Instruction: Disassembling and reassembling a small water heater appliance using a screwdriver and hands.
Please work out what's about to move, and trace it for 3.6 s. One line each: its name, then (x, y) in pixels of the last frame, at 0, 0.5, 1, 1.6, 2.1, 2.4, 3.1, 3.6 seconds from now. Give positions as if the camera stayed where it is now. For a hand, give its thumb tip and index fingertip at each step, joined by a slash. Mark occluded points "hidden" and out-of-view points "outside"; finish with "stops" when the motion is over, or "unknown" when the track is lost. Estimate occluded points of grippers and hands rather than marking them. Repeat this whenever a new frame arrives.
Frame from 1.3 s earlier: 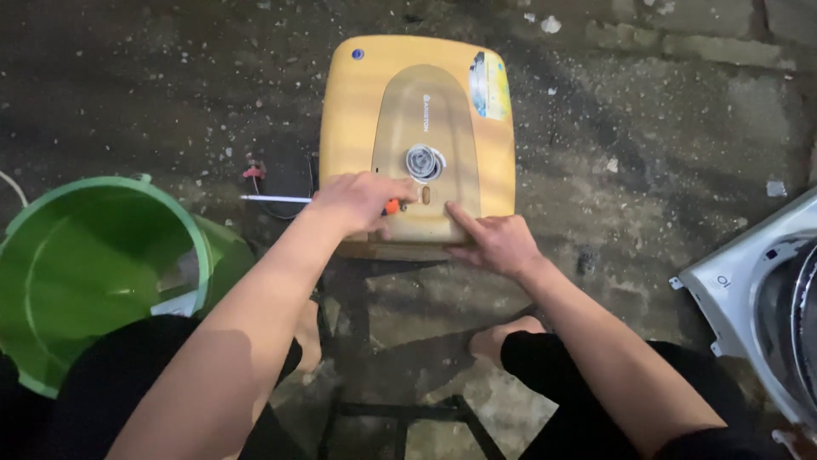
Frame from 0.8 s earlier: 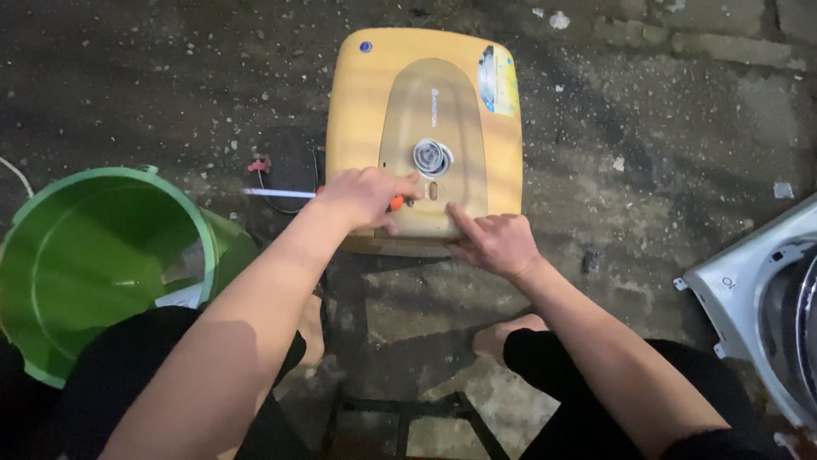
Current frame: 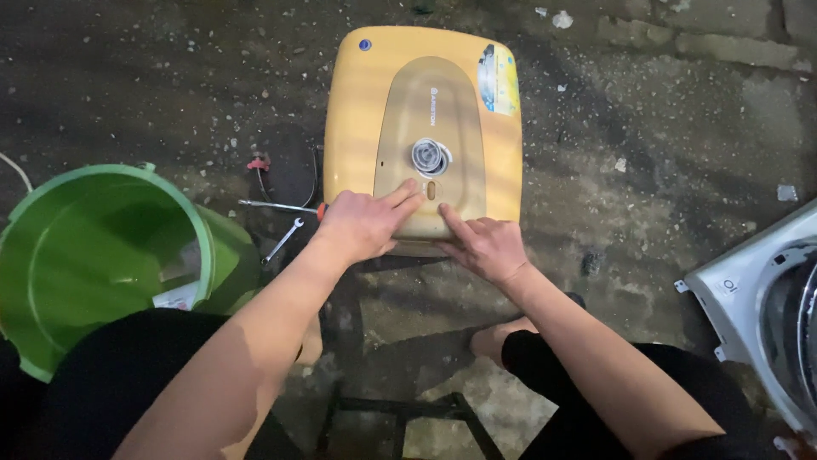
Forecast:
orange-handled screwdriver: (319, 211) (319, 214) (341, 222) (353, 218) (366, 215) (365, 211) (441, 132) (328, 217)
left hand: (388, 247)/(421, 195) (389, 242)/(418, 195) (412, 247)/(433, 198) (421, 243)/(435, 195) (422, 213)/(427, 197) (428, 200)/(427, 199) (457, 155)/(447, 108) (406, 215)/(406, 219)
right hand: (443, 242)/(441, 208) (438, 243)/(440, 206) (459, 239)/(458, 206) stops

